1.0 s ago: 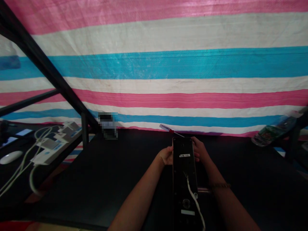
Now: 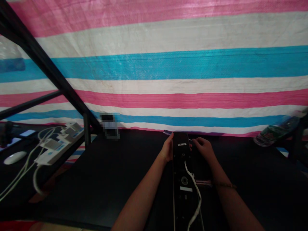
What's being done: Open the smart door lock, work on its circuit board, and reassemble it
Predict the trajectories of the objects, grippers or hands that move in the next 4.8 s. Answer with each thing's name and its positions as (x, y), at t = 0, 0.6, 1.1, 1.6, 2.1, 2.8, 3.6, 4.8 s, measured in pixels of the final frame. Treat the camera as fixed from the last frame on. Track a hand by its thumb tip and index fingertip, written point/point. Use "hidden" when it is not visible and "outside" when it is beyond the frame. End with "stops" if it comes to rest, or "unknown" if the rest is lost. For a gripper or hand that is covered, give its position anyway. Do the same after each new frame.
screwdriver with translucent handle: (190, 139) (191, 140) (192, 142) (191, 142) (191, 142) (190, 141) (190, 138) (199, 136)
left hand: (173, 132)/(188, 138) (169, 132)/(185, 139) (169, 131)/(184, 136) (174, 132)/(173, 135) (174, 133)/(172, 134) (172, 131)/(172, 132) (171, 131)/(175, 132) (171, 131)/(174, 135)
right hand: (193, 140)/(194, 144) (197, 138)/(200, 145) (199, 138)/(201, 145) (199, 138)/(201, 145) (199, 138)/(199, 144) (196, 142)/(195, 141) (197, 139)/(196, 139) (215, 133)/(212, 136)

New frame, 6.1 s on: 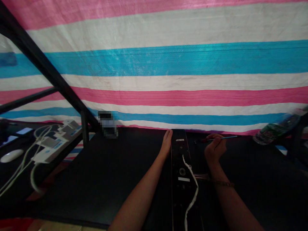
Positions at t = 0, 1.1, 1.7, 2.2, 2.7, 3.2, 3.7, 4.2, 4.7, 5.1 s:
screwdriver with translucent handle: (217, 139) (207, 130) (211, 131) (207, 133) (205, 132) (206, 132) (209, 135) (203, 134) stops
right hand: (219, 137)/(212, 138) (202, 134)/(202, 138) (206, 134)/(201, 138) (202, 135)/(198, 137) (202, 134)/(198, 137) (202, 134)/(199, 137) (203, 138)/(198, 138) (198, 137)/(194, 139) stops

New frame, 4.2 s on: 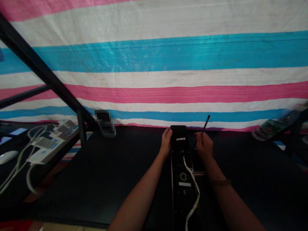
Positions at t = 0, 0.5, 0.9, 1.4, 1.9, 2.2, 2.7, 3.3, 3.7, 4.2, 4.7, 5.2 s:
black smart lock panel with white cable: (184, 178) (183, 174) (183, 173) (183, 175) (183, 174) (183, 171) (182, 171) (183, 172) (183, 175) (183, 174) (183, 175) (183, 176)

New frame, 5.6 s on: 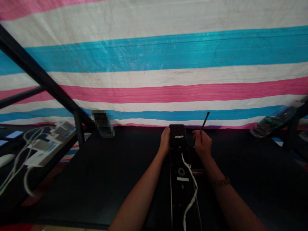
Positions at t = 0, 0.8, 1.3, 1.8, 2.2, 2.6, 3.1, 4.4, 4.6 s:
screwdriver with translucent handle: (202, 130) (193, 131) (190, 134) (192, 132) (195, 133) (193, 135) (193, 133) (197, 134) (197, 134)
right hand: (197, 133)/(192, 135) (190, 135)/(187, 139) (187, 134)/(186, 143) (188, 135)/(187, 143) (191, 137)/(187, 140) (190, 137)/(187, 140) (190, 137)/(188, 140) (194, 137)/(190, 139) (194, 137)/(190, 139)

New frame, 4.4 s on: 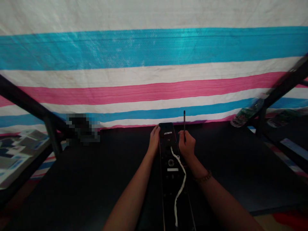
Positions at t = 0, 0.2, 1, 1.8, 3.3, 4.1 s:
left hand: (161, 127)/(163, 125) (161, 126)/(162, 124) (161, 127)/(162, 123) (160, 127)/(166, 130) (161, 126)/(161, 126) (161, 126)/(163, 124)

